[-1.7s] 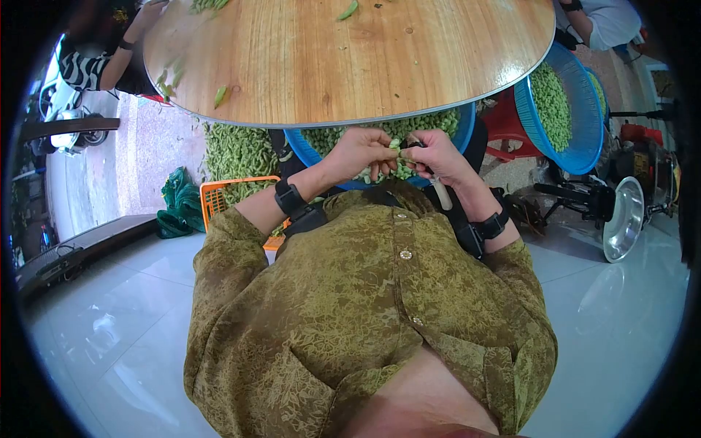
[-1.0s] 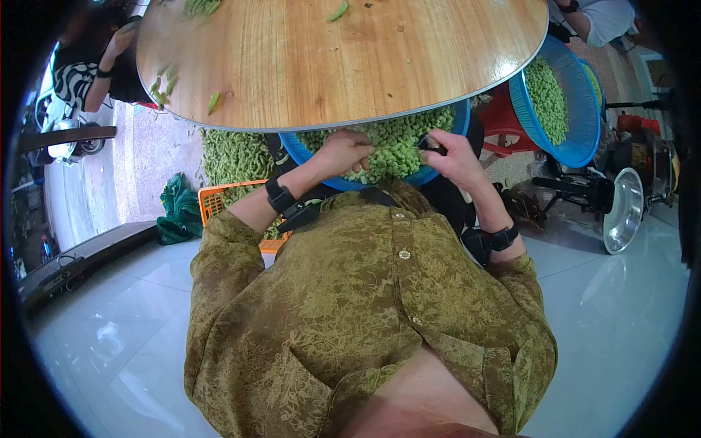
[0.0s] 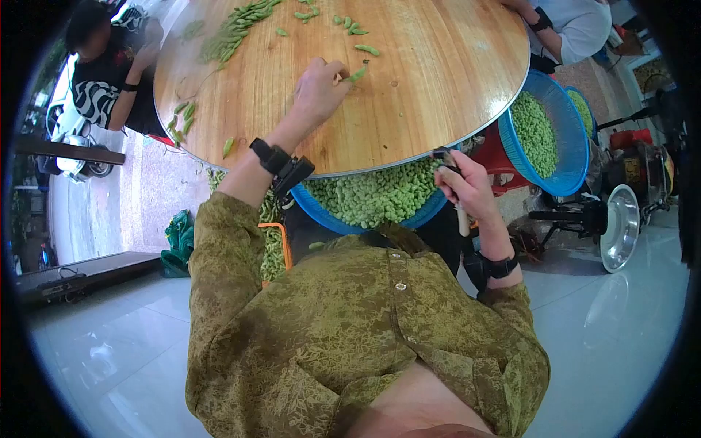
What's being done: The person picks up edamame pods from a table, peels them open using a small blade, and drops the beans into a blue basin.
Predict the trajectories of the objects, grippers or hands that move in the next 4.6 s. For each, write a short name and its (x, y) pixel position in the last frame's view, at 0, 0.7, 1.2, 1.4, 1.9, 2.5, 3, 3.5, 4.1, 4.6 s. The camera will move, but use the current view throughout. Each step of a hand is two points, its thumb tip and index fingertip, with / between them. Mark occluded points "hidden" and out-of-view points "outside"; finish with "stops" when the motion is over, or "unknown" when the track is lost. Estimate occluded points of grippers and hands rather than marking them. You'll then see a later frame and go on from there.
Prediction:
small knife with black tape and pale handle: (455, 186) (396, 177) (403, 191) (405, 193) (407, 196) (406, 192) (399, 171) (398, 178) (422, 168) (404, 182)
green edamame pod: (356, 74) (357, 135) (376, 149) (378, 151) (388, 163) (384, 150) (380, 176) hidden hidden hidden
green edamame pod: (368, 49) (368, 49) (368, 49) (368, 49) (368, 49) (368, 49) (368, 49) (368, 49) (385, 89) (385, 138)
left hand: (347, 84)/(342, 79) (364, 139)/(356, 123) (376, 160)/(372, 162) (377, 162)/(373, 164) (376, 167)/(370, 170) (373, 157)/(373, 165) (377, 181)/(378, 169) (325, 142)/(323, 140) (377, 89)/(375, 97) (373, 141)/(377, 148)
right hand: (443, 171)/(435, 164) (378, 163)/(369, 150) (393, 159)/(373, 160) (394, 162)/(372, 157) (403, 172)/(381, 168) (397, 158)/(381, 151) (385, 170)/(391, 162) (384, 184)/(390, 176) (421, 138)/(405, 127) (399, 149)/(379, 138)

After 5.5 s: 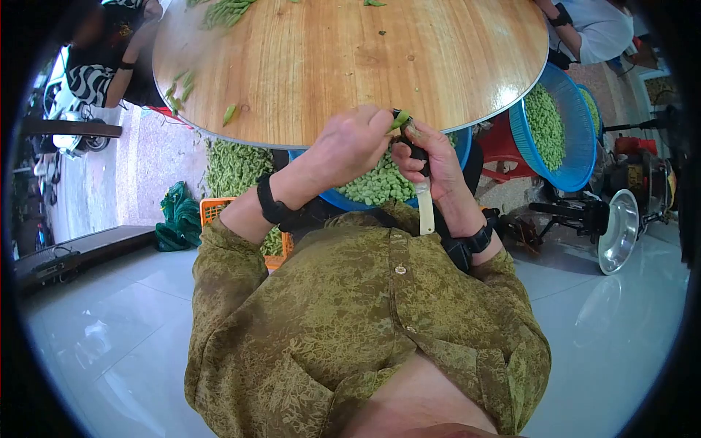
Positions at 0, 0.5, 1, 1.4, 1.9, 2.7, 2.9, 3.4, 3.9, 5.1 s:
small knife with black tape and pale handle: (421, 170) (420, 169) (410, 161) (392, 180) (403, 165) (442, 141) (448, 118) (443, 106) (442, 109) (442, 118)
green edamame pod: (399, 120) (402, 124) (397, 160) (385, 178) (385, 169) hidden hidden hidden hidden hidden
bunch of green edamame pods: hidden hidden hidden hidden outside outside outside outside outside (361, 7)
left hand: (393, 136)/(388, 118) (394, 137)/(395, 145) (394, 168)/(393, 173) (386, 184)/(388, 185) (381, 179)/(381, 165) (258, 111)/(260, 109) outside outside outside (378, 6)/outside
right hand: (413, 128)/(396, 120) (406, 137)/(397, 131) (402, 163)/(407, 147) (396, 183)/(397, 176) (396, 166)/(405, 161) (422, 124)/(423, 118) (446, 82)/(443, 82) (443, 89)/(443, 86) (440, 87)/(441, 85) (437, 88)/(436, 84)

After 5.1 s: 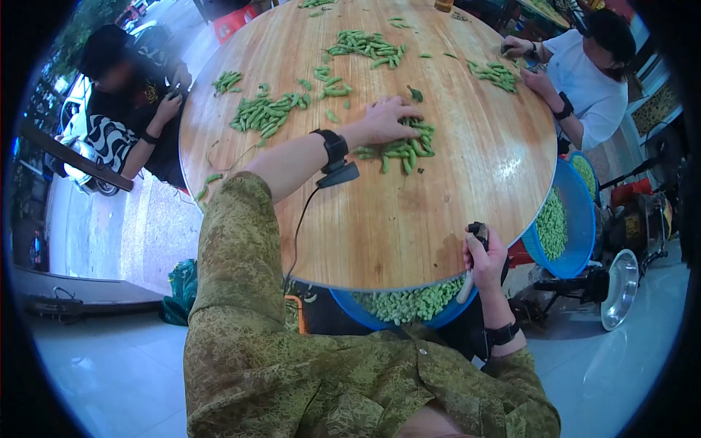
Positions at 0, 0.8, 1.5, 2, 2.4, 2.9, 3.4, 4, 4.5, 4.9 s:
small knife with black tape and pale handle: (473, 263) (475, 265) (478, 265) (479, 267) (479, 267) (461, 285) (463, 308) (452, 305) (441, 302) (452, 299)
bunch of green edamame pods: (403, 142) (401, 170) stops
small dark green leaf: (415, 94) (415, 94) (434, 117) (448, 134) (406, 128) (454, 193) hidden hidden hidden hidden
green edamame pod: hidden hidden hidden hidden hidden (451, 244) (428, 301) (418, 297) (411, 290) (431, 267)
left hand: (417, 138)/(416, 121) (395, 133)/(396, 120) (425, 124)/(430, 118) (446, 130)/(452, 127) (408, 131)/(408, 124) (451, 203)/(456, 191) (287, 316)/(295, 306) (256, 287)/(249, 275) (406, 296)/(406, 284) (423, 284)/(424, 276)
right hand: (471, 235)/(469, 230) (478, 237)/(471, 233) (478, 238)/(472, 233) (478, 238)/(473, 236) (476, 239)/(472, 239) (461, 247)/(454, 253) (440, 304)/(440, 298) (431, 297)/(431, 291) (418, 290)/(417, 290) (451, 272)/(432, 263)

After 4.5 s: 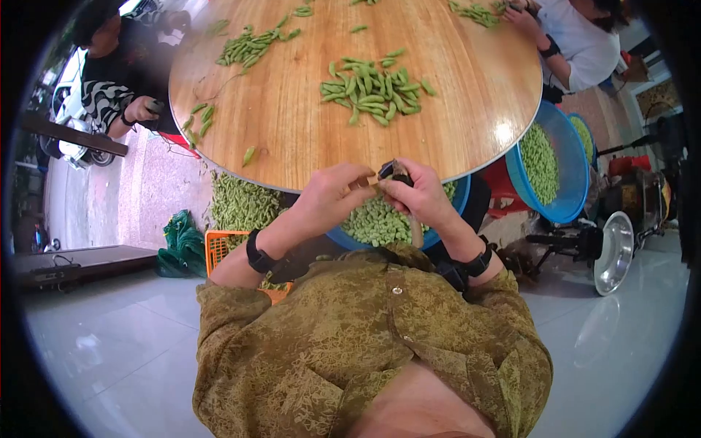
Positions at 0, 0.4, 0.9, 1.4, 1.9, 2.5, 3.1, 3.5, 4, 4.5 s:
small knife with black tape and pale handle: (409, 199) (424, 204) (426, 213) (424, 219) (421, 220) (428, 207) (411, 215) (417, 209) (407, 208) (423, 218)
green edamame pod: (375, 184) (398, 165) (403, 175) (401, 182) (398, 179) (409, 186) (400, 216) (403, 215) hidden hidden
left hand: (369, 189)/(370, 178) (390, 182)/(391, 176) (394, 190)/(394, 181) (387, 191)/(386, 186) (389, 189)/(389, 176) (401, 202)/(398, 204) (395, 218)/(393, 225) (386, 218)/(396, 202) (302, 191)/(299, 187) (349, 91)/(342, 87)
right hand: (383, 184)/(382, 185) (420, 172)/(400, 164) (421, 183)/(399, 176) (415, 188)/(398, 189) (412, 181)/(393, 178) (407, 193)/(410, 182) (409, 217)/(415, 210) (417, 213)/(421, 208) (399, 215)/(412, 212) (414, 200)/(407, 199)

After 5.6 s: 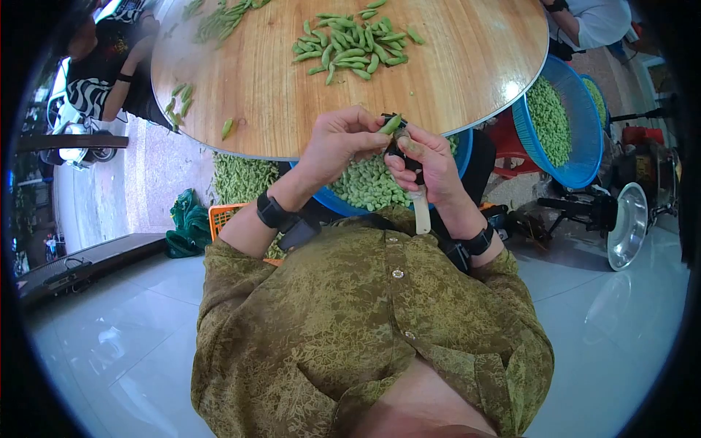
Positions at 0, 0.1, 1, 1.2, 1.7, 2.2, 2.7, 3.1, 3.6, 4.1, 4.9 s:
small knife with black tape and pale handle: (414, 172) (418, 175) (423, 182) (422, 179) (417, 182) (415, 180) (418, 161) (429, 155) (413, 170) (408, 170) (406, 169)
green edamame pod: (390, 126) (392, 131) (396, 138) (396, 146) (396, 155) (391, 160) (393, 166) (401, 165) hidden hidden hidden
green edamame pod: hidden hidden hidden hidden hidden hidden hidden hidden (304, 54) (308, 56) (383, 126)
left hand: (382, 135)/(377, 133) (380, 137)/(374, 135) (383, 143)/(387, 151) (384, 152)/(386, 163) (398, 162)/(383, 155) (385, 157)/(387, 153) (388, 169)/(392, 163) (384, 192)/(391, 169) (274, 166)/(270, 165) (306, 66)/(302, 59) (367, 131)/(373, 129)
right hand: (407, 135)/(385, 130) (409, 140)/(387, 136) (412, 148)/(396, 145) (406, 149)/(401, 153) (405, 151)/(405, 157) (400, 154)/(399, 154) (404, 164)/(409, 162) (415, 158)/(425, 157) (397, 148)/(391, 152) (400, 139)/(383, 128) (401, 135)/(377, 124)

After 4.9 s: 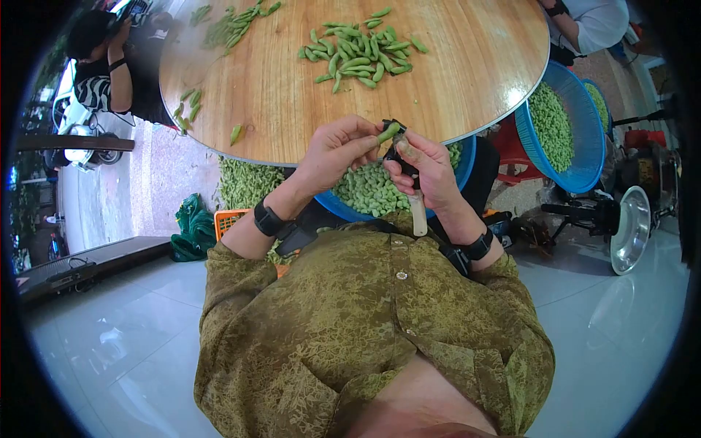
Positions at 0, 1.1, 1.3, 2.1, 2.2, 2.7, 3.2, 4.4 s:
small knife with black tape and pale handle: (411, 175) (411, 181) (418, 171) (402, 175) (395, 178) (411, 172) (400, 174) (414, 178)
green edamame pod: (388, 134) (390, 140) (392, 153) (385, 177) (384, 178) (389, 182) hidden hidden
left hand: (373, 138)/(378, 136) (378, 153)/(384, 159) (384, 166)/(389, 161) (379, 178)/(382, 188) (379, 182)/(385, 190) (384, 188)/(386, 179) (321, 80)/(313, 80) (381, 134)/(382, 134)
right hand: (406, 142)/(382, 131) (397, 153)/(386, 145) (394, 163)/(396, 150) (397, 179)/(401, 172) (390, 180)/(395, 173) (402, 178)/(411, 172) (389, 181)/(396, 174) (408, 145)/(388, 130)

